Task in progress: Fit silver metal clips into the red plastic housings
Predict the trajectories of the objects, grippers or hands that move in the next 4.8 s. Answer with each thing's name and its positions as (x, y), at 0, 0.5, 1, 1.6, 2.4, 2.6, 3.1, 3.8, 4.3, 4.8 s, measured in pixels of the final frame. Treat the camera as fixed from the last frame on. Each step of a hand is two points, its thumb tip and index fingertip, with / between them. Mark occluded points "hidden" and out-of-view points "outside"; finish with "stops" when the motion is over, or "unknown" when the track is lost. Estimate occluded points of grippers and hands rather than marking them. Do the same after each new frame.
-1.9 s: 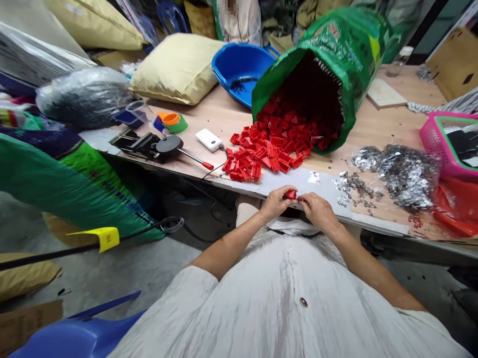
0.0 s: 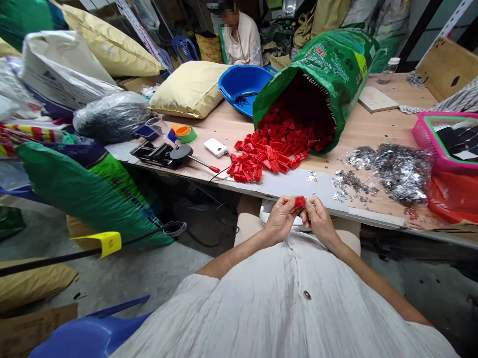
red plastic housing: (300, 203) (298, 203) (281, 209) hidden hidden hidden hidden hidden hidden hidden
red plastic housing: hidden hidden hidden hidden hidden (269, 162) (286, 174) (293, 190) stops
left hand: (295, 198)/(291, 204) (294, 199)/(290, 205) (291, 210)/(287, 210) (283, 188)/(284, 182) (277, 171)/(278, 161) (273, 169)/(277, 164) (283, 171)/(285, 167) (292, 184)/(292, 186) (294, 187)/(295, 188) (292, 188)/(292, 191)
right hand: (306, 200)/(307, 209) (303, 201)/(306, 209) (321, 182)/(319, 182) (315, 179)/(316, 180) (317, 181)/(314, 181) (317, 182)/(314, 182) (306, 178)/(303, 178) (299, 182)/(299, 178) (300, 185)/(300, 182) (303, 182)/(305, 181)

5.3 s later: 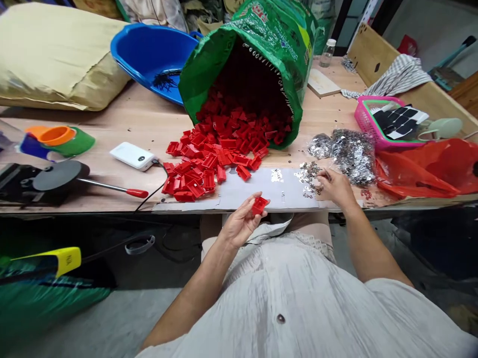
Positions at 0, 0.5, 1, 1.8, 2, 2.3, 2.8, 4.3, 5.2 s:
red plastic housing: (259, 206) (263, 204) (260, 204) (266, 209) (266, 210) (266, 211) (269, 215) (265, 211) (257, 200)
left hand: (256, 203)/(260, 193) (258, 200)/(265, 193) (263, 204)/(264, 198) (277, 214)/(271, 200) (276, 214)/(270, 200) (277, 216)/(271, 202) (279, 220)/(275, 206) (275, 215)/(269, 203) (265, 207)/(261, 189)
right hand: (319, 178)/(316, 178) (335, 196)/(333, 193) (333, 194)/(333, 195) (277, 205)/(272, 207) (277, 207)/(271, 208) (277, 205)/(280, 203) (272, 211)/(279, 206) (269, 203)/(272, 200) (278, 200)/(271, 197)

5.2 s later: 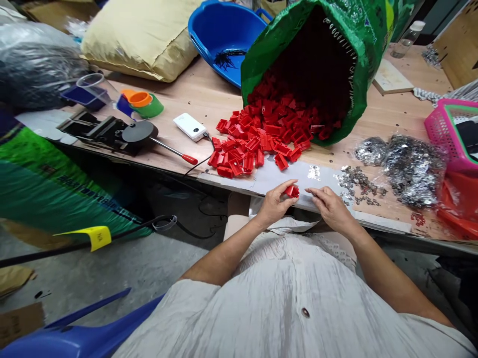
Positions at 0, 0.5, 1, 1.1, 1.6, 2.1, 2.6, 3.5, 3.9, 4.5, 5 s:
red plastic housing: (292, 191) (293, 191) (293, 191) (294, 192) (293, 193) (297, 199) (286, 217) hidden hidden hidden hidden
red plastic housing: (282, 161) (282, 161) (282, 161) (282, 161) (282, 161) (282, 161) (282, 161) (282, 161) (281, 163) (296, 185) (299, 194)
small yellow-handled screwdriver: (317, 197) (311, 201) (307, 200) (307, 200) hidden hidden hidden hidden hidden (327, 188) (321, 194)
left hand: (299, 200)/(298, 181) (298, 201)/(301, 190) (298, 200)/(300, 191) (298, 200)/(300, 191) (301, 197)/(298, 191) (292, 189)/(295, 195) (289, 210)/(282, 213) (289, 173)/(280, 154) (286, 169)/(280, 155) (301, 192)/(302, 189) (304, 197)/(305, 183)
right hand: (313, 197)/(305, 192) (307, 200)/(301, 199) (305, 199)/(301, 201) (304, 199)/(300, 200) (313, 203)/(306, 192) (305, 203)/(297, 194) (322, 187)/(319, 183) (343, 187)/(340, 188) (345, 189)/(344, 188) (317, 188)/(312, 186) (313, 194)/(308, 193)

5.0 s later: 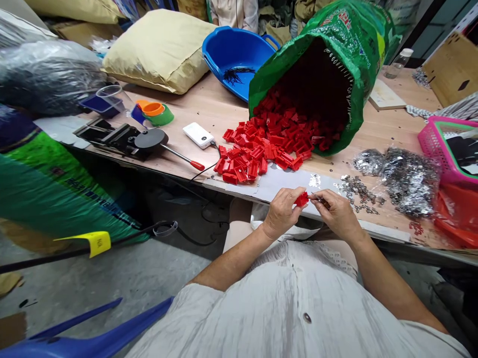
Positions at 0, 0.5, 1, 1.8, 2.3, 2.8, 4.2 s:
red plastic housing: (302, 200) (303, 203) (305, 206) (305, 215) (298, 203) stops
left hand: (306, 203)/(307, 190) (309, 207)/(308, 197) (312, 209)/(313, 202) (309, 226)/(303, 211) (303, 211)/(298, 198) (304, 211)/(304, 198) (304, 214)/(299, 200)
right hand: (315, 200)/(310, 200) (313, 203)/(307, 202) (313, 202)/(316, 202) (312, 219)/(312, 214) (322, 187)/(322, 188) (308, 203)/(311, 197) (304, 210)/(304, 204)

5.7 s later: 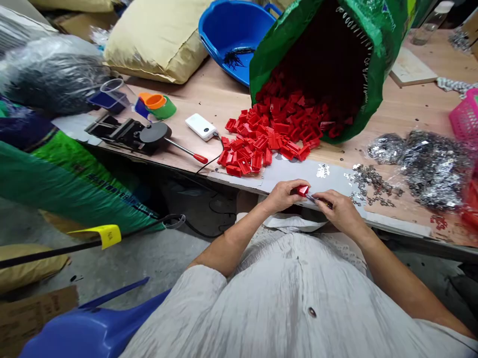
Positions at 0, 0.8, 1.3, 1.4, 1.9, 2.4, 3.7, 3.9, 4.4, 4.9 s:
red plastic housing: (302, 191) (302, 191) (306, 194) (304, 196) (304, 198) (291, 213) hidden hidden hidden hidden
small yellow-handled screwdriver: (320, 201) (318, 199) hidden hidden hidden hidden hidden hidden hidden (333, 198)
left hand: (306, 200)/(311, 189) (307, 200)/(310, 189) (304, 188)/(298, 191) (302, 189)/(296, 196) (297, 189)/(302, 192) (292, 205)/(286, 210) (301, 204)/(294, 195) (306, 207)/(296, 190) (310, 209)/(304, 193) (312, 207)/(307, 193)
right hand: (317, 201)/(310, 198) (316, 199)/(309, 198) (317, 204)/(307, 188) (315, 204)/(305, 189) (313, 203)/(304, 192) (311, 184)/(306, 178) (352, 174)/(348, 172) (348, 173)/(346, 174) (343, 172)/(341, 168) (319, 196)/(314, 196)

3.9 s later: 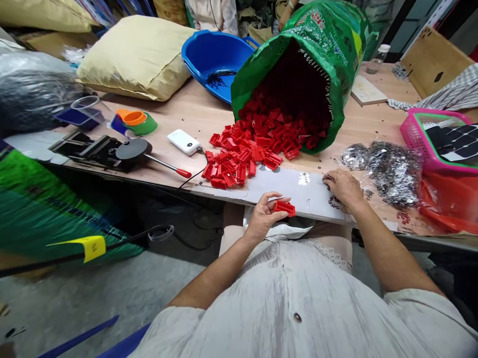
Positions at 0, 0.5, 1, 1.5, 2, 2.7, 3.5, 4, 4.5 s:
red plastic housing: (285, 209) (285, 207) (286, 205) (288, 209) (290, 212) (292, 218) (284, 209) (284, 200) (285, 201)
small yellow-handled screwdriver: hidden hidden (313, 203) (309, 207) (310, 203) (309, 211) (310, 200) (311, 194) (306, 206)
left hand: (289, 213)/(280, 198) (293, 216)/(286, 200) (294, 213)/(289, 200) (295, 215)/(292, 203) (298, 217)/(296, 206) (300, 229)/(294, 214) (290, 216)/(283, 205) (285, 202)/(282, 187) (287, 202)/(288, 188)
right hand: (326, 180)/(325, 181) (321, 179)/(319, 175) (300, 202)/(296, 203) (299, 206)/(291, 205) (297, 207)/(302, 206) (299, 220)/(301, 214) (307, 179)/(307, 180) (297, 198)/(298, 199) (294, 210)/(291, 210)

